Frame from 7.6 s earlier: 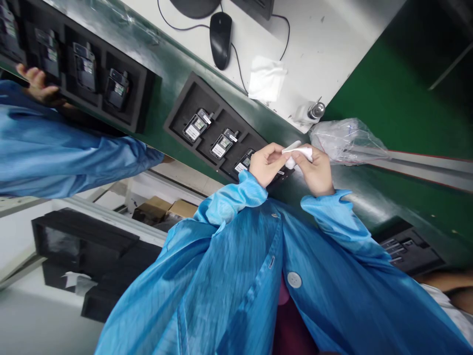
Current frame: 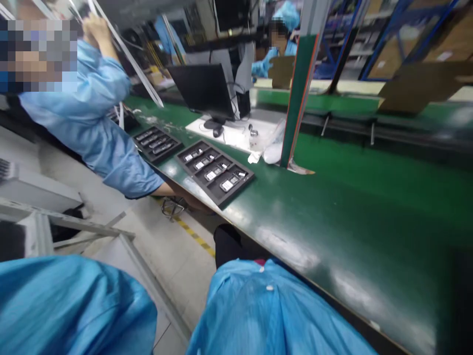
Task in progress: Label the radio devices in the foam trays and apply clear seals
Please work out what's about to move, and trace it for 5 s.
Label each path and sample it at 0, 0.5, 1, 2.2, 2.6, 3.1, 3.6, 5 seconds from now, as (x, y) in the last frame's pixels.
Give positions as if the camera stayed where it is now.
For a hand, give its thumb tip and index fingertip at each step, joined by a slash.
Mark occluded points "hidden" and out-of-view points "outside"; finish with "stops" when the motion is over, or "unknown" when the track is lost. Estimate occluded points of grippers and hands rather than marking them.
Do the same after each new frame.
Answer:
black foam tray with four radios: (214, 173) (214, 173) (214, 173) (298, 217) (295, 215) (282, 200) stops
white cleaning wipe: (254, 158) (254, 158) (254, 158) (253, 157) (251, 161) (267, 187) (347, 227) (334, 247)

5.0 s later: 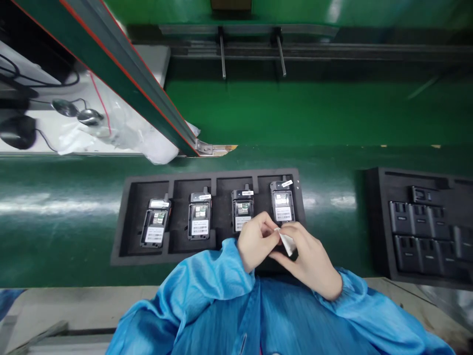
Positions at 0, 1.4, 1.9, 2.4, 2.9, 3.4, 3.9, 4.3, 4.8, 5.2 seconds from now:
white cleaning wipe: (287, 242) (278, 191) (257, 204) (229, 212) (226, 211) (223, 213) (218, 215) (221, 212) (168, 221) (163, 223)
left hand: (282, 233)/(276, 233) (281, 222)/(283, 228) (260, 236)/(265, 228) (249, 235)/(247, 235) (250, 234)/(247, 236) (235, 241)/(236, 232) (244, 236)/(244, 240) (245, 236)/(244, 240) (207, 242)/(207, 230) (207, 241)/(210, 232)
right hand: (278, 251)/(277, 237) (295, 195)/(291, 199) (272, 203)/(267, 203) (250, 211)/(247, 213) (251, 205)/(250, 209) (245, 207)/(246, 210) (248, 207)/(247, 210) (247, 206)/(248, 210) (202, 212)/(205, 215) (202, 212)/(201, 216)

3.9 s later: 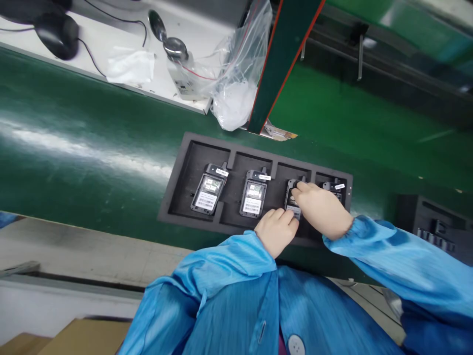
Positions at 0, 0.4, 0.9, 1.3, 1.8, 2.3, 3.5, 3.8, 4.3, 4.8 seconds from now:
white cleaning wipe: (293, 197) (296, 195) (262, 189) (252, 190) (265, 179) (230, 181) (211, 187) (220, 182) (247, 169) (242, 191)
left hand: (293, 223)/(290, 227) (294, 223)/(290, 227) (260, 219)/(262, 209) (260, 219)/(261, 211) (261, 220)/(262, 211) (216, 205)/(192, 186) (214, 203)/(199, 186) (209, 205)/(196, 186) (191, 201)/(189, 182) (236, 213)/(224, 186)
right hand: (306, 197)/(301, 200) (304, 196)/(302, 200) (265, 189)/(264, 193) (262, 190)/(258, 193) (268, 181)/(268, 185) (233, 184)/(228, 184) (216, 186)/(215, 188) (222, 181)/(219, 185) (248, 170)/(243, 172) (247, 191)/(236, 190)

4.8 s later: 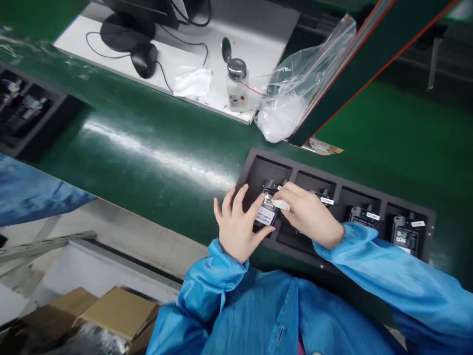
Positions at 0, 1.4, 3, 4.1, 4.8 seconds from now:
white cleaning wipe: (280, 203) (269, 186) (228, 178) stops
clear zip bag of seals: (292, 99) (292, 99) (283, 102) (282, 94) (288, 98)
left hand: (273, 224)/(264, 196) (269, 226)/(256, 189) (312, 83)/(288, 86) (286, 52)/(278, 44) (276, 105)/(279, 103)
right hand: (286, 204)/(275, 201) (269, 184)/(267, 186) (384, 262)/(370, 249) (384, 262)/(367, 248) (390, 240)/(374, 224)

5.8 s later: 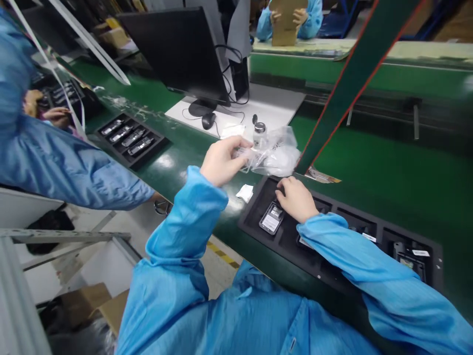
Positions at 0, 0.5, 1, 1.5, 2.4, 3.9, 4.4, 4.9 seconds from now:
bunch of clear seals: (245, 156) (218, 204) (222, 202) (306, 233) (374, 243) (370, 246) (368, 233) (373, 239)
single clear seal: hidden hidden hidden (337, 243) (399, 276) (395, 273) (435, 268) (408, 260)
left hand: (246, 157)/(251, 153) (216, 203)/(221, 196) (226, 205)/(230, 192) (305, 241)/(305, 224) (405, 271)/(381, 268) (393, 267)/(374, 267) (399, 264)/(397, 259) (383, 268)/(395, 267)
right hand: (278, 190)/(277, 188) (250, 187)/(251, 187) (251, 189)/(252, 190) (347, 239)/(345, 231) (414, 273)/(401, 259) (429, 276)/(402, 264) (445, 273)/(444, 276) (414, 259)/(410, 260)

